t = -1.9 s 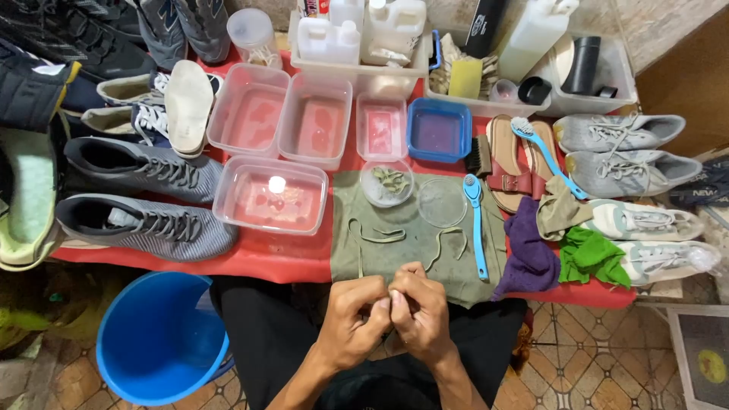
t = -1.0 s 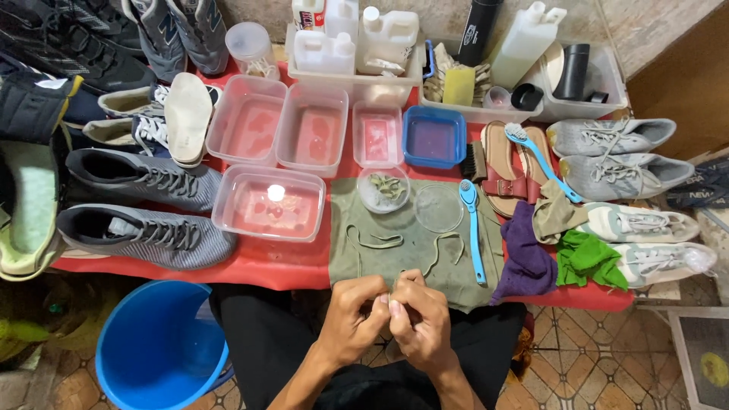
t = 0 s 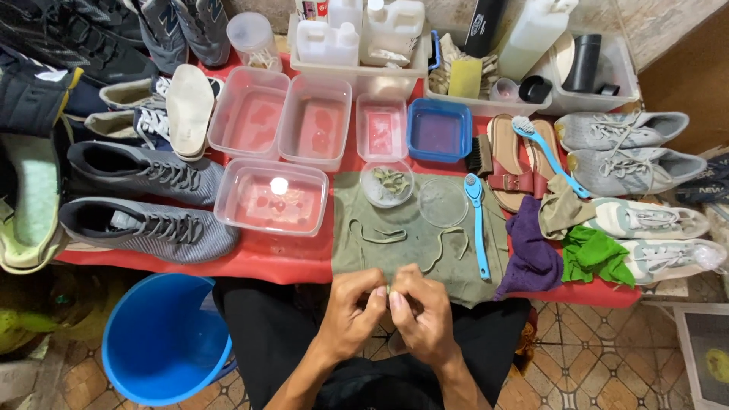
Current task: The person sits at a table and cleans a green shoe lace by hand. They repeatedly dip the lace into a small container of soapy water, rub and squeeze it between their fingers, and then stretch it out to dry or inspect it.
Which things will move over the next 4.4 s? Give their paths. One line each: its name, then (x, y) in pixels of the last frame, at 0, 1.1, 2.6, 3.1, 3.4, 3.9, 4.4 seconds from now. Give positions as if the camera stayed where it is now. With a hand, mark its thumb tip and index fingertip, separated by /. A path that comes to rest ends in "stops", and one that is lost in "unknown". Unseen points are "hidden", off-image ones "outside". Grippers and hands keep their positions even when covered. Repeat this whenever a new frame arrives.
green shoelace: (387, 289) (402, 281) (399, 293) (390, 292) (386, 287) (391, 279) (398, 273)
left hand: (386, 286)/(370, 308) (397, 282)/(397, 289) (394, 286)/(386, 305) (387, 283)/(385, 308) (377, 283)/(379, 304) (348, 270)/(345, 292) (342, 282)/(345, 295)
right hand: (391, 292)/(402, 312) (409, 278)/(405, 295) (405, 294)/(411, 313) (396, 290)/(392, 308) (390, 287)/(391, 304) (435, 278)/(430, 294) (450, 250)/(451, 246)

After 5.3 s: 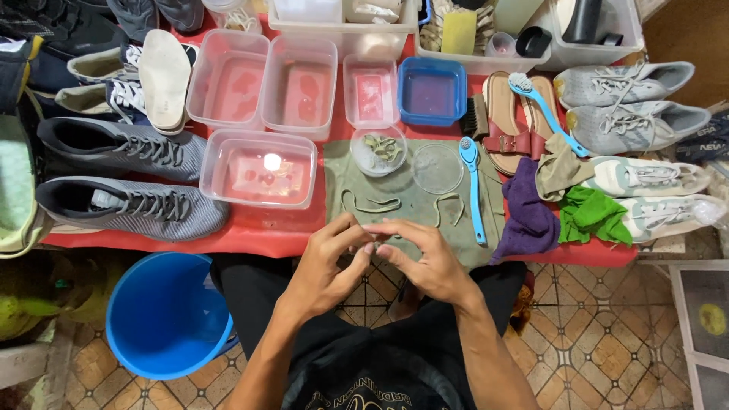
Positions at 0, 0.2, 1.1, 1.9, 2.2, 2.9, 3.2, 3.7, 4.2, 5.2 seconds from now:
green shoelace: (375, 241) (372, 243) (396, 234) (399, 234) (390, 232) (418, 198) (420, 187) (413, 184) (403, 184) (385, 236)
left hand: (372, 244)/(373, 252) (354, 239)/(352, 250) (357, 230)/(355, 244) (389, 244)/(391, 234) (393, 238)/(387, 235) (371, 243)/(362, 237) (355, 247)/(348, 245) (342, 247)/(340, 250) (352, 240)/(351, 242) (383, 246)/(382, 244)
right hand: (376, 248)/(363, 231) (385, 247)/(385, 247) (435, 213)/(437, 221) (416, 231)/(411, 235) (400, 228)/(398, 232) (443, 129)/(444, 127) (435, 99)/(439, 97) (420, 97)/(424, 100) (424, 125)/(424, 128) (403, 240)/(395, 246)

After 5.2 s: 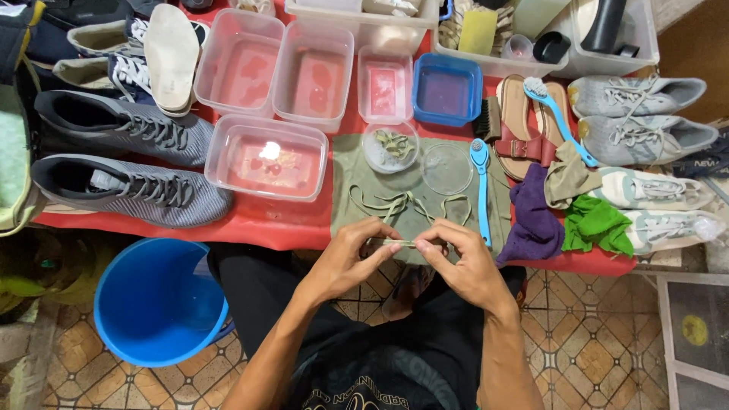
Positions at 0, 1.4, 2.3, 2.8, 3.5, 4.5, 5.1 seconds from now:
green shoelace: (401, 237) (375, 292) (402, 299) (417, 224) (393, 205) (394, 209) (395, 213)
left hand: (399, 247)/(398, 244) (369, 294)/(372, 306) (399, 297)/(397, 310) (419, 218)/(413, 232) (392, 201)/(390, 213) (394, 205)/(392, 219) (396, 206)/(391, 221)
right hand: (419, 242)/(411, 247) (385, 288)/(376, 295) (416, 295)/(399, 303) (431, 225)/(416, 233) (401, 204)/(391, 216) stops

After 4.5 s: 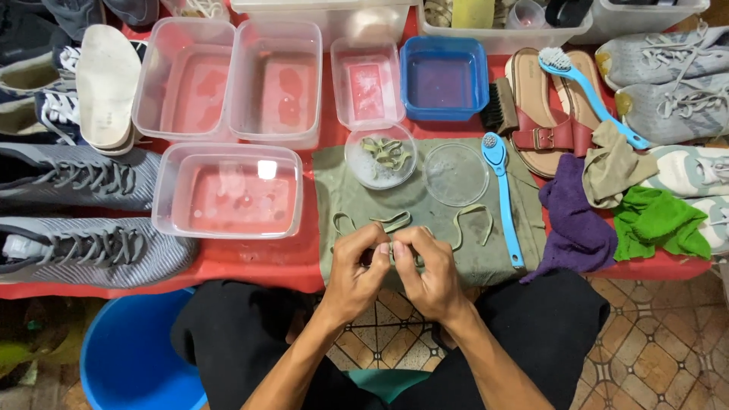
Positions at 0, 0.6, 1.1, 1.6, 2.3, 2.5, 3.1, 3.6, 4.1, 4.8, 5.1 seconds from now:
green shoelace: (391, 245) (392, 249) (393, 244) (389, 242) (389, 240) (388, 241) (390, 242) (388, 242) (391, 239) (389, 231) (393, 228)
left hand: (389, 241)/(389, 257) (392, 241)/(388, 259) (393, 236)/(391, 252) (387, 233)/(386, 249) (388, 233)/(388, 248) (388, 233)/(386, 245) (387, 235)/(387, 251) (386, 234)/(384, 248) (388, 233)/(388, 247) (369, 218)/(383, 239) (360, 216)/(382, 227)
right hand: (402, 240)/(389, 252) (402, 240)/(392, 252) (405, 241)/(393, 253) (399, 236)/(390, 247) (400, 234)/(387, 246) (398, 241)/(389, 254) (400, 239)/(389, 249) (397, 239)/(389, 249) (399, 237)/(390, 249) (408, 223)/(399, 238) (420, 217)/(413, 231)

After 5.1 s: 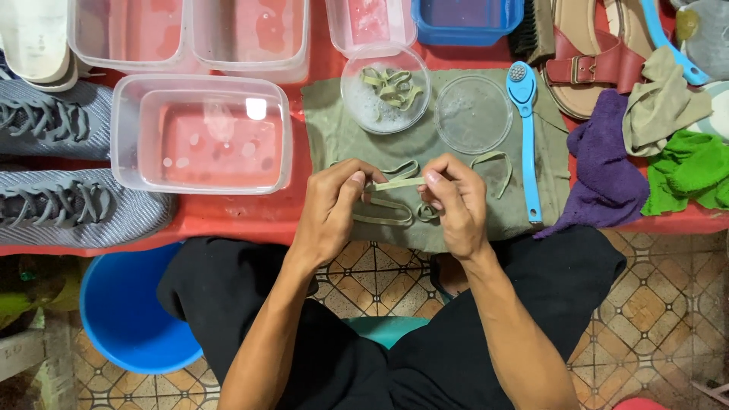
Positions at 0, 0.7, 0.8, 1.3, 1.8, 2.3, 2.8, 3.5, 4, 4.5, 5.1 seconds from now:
left hand: (359, 171)/(386, 183) (387, 176)/(392, 196) (383, 175)/(390, 199) (396, 185)/(395, 211) (393, 187)/(391, 215) (392, 185)/(386, 211) (397, 184)/(391, 210) (393, 181)/(399, 205) (394, 183)/(390, 202) (395, 186)/(393, 207) (398, 187)/(394, 207)
right hand: (431, 170)/(421, 186) (416, 174)/(406, 195) (413, 174)/(401, 193) (407, 185)/(399, 206) (410, 194)/(401, 217) (410, 200)/(403, 221) (411, 199)/(404, 220) (412, 176)/(400, 197) (400, 189)/(399, 209) stops

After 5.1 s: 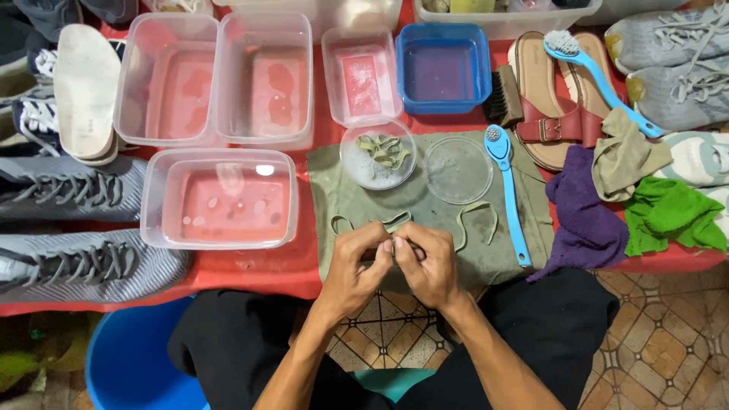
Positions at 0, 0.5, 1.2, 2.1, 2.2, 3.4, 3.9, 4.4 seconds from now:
right hand: (395, 237)/(395, 254) (396, 240)/(393, 256) (398, 240)/(396, 257) (398, 244)/(396, 264) (399, 236)/(396, 256) (399, 245)/(397, 263) (397, 248)/(400, 267) (396, 250)/(399, 270)

